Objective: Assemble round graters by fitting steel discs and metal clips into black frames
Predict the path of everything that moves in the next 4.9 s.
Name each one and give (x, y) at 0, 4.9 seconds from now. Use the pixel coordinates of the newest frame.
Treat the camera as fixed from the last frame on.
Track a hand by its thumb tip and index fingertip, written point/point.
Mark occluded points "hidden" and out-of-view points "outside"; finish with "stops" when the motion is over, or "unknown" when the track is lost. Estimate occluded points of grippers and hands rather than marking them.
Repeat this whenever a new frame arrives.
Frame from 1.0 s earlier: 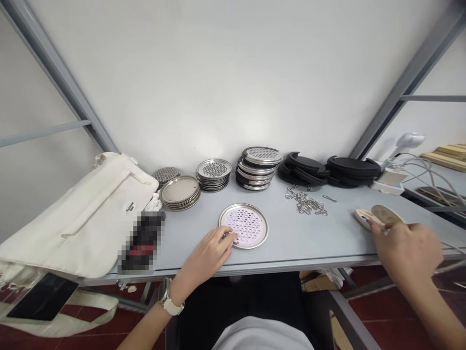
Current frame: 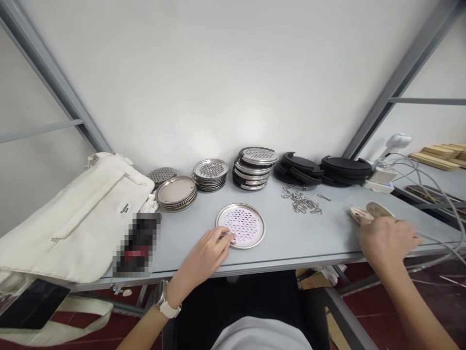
left hand: (226, 246)/(237, 239) (321, 209)/(318, 211)
right hand: (363, 214)/(388, 221) (382, 215)/(387, 218)

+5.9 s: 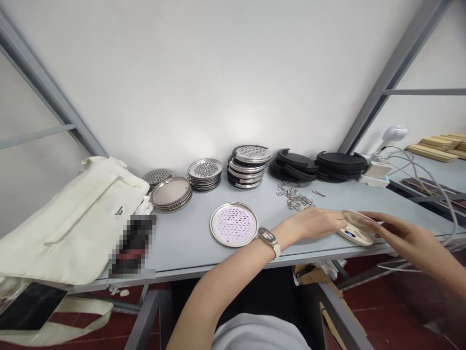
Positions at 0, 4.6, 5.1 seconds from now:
beige earbud case: (358, 228) (339, 210) (339, 210)
left hand: (338, 226)/(338, 227) (128, 228)/(140, 221) (136, 224)/(142, 206)

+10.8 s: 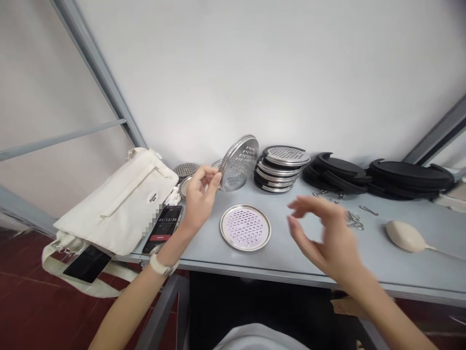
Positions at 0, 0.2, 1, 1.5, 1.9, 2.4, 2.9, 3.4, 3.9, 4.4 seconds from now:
perforated steel grater disc: (238, 163) (246, 212) (246, 225) (245, 225) (245, 224) (243, 224) (243, 224) (244, 230) stops
left hand: (222, 177)/(221, 179) (219, 209)/(218, 215) (221, 229)/(224, 230) (219, 230)/(222, 221) (220, 231)/(225, 222) (222, 232)/(229, 224) (218, 235)/(230, 224) (216, 235)/(227, 218) stops

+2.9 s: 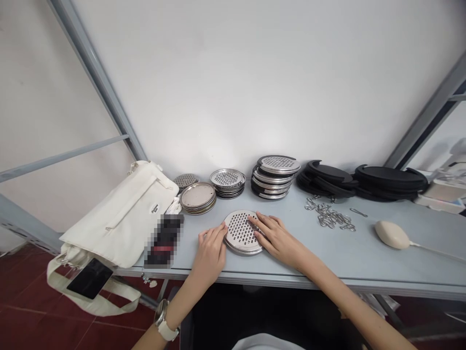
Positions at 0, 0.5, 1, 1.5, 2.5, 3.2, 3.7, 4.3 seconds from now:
perforated steel grater disc: (244, 230) (245, 236) (245, 239) (245, 239) (244, 236) (246, 237) (249, 232) (256, 244)
left hand: (220, 242)/(231, 231) (218, 242)/(228, 225) (217, 243)/(228, 228) (216, 244)/(228, 228) (223, 233)/(226, 232) (224, 232)/(227, 229) (230, 238)/(234, 235) (234, 239)/(239, 243)
right hand: (257, 235)/(247, 219) (262, 226)/(260, 221) (259, 228)/(258, 226) (258, 229)/(262, 228) (260, 226)/(259, 213) (262, 225)/(258, 211) (268, 220)/(262, 210) (267, 218)/(261, 211)

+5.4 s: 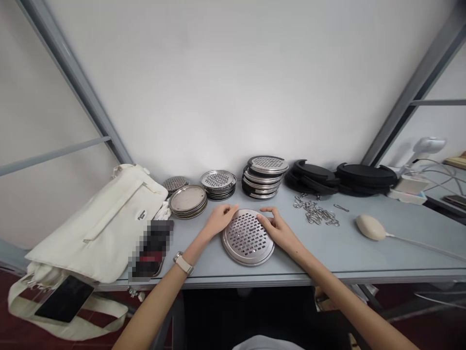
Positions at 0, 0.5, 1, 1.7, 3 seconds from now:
perforated steel grater disc: (248, 236) (242, 234) (240, 233) (237, 232) (235, 231)
black round frame: (366, 172) (366, 172) (366, 172) (366, 172) (358, 161)
left hand: (238, 205)/(232, 219) (236, 203)/(232, 217) (234, 204)/(230, 217) (229, 207)/(225, 219) (222, 207)/(220, 213)
right hand: (260, 215)/(260, 211) (259, 217)/(258, 211) (254, 222)/(256, 214) (264, 220)/(260, 214) (347, 158)/(356, 166)

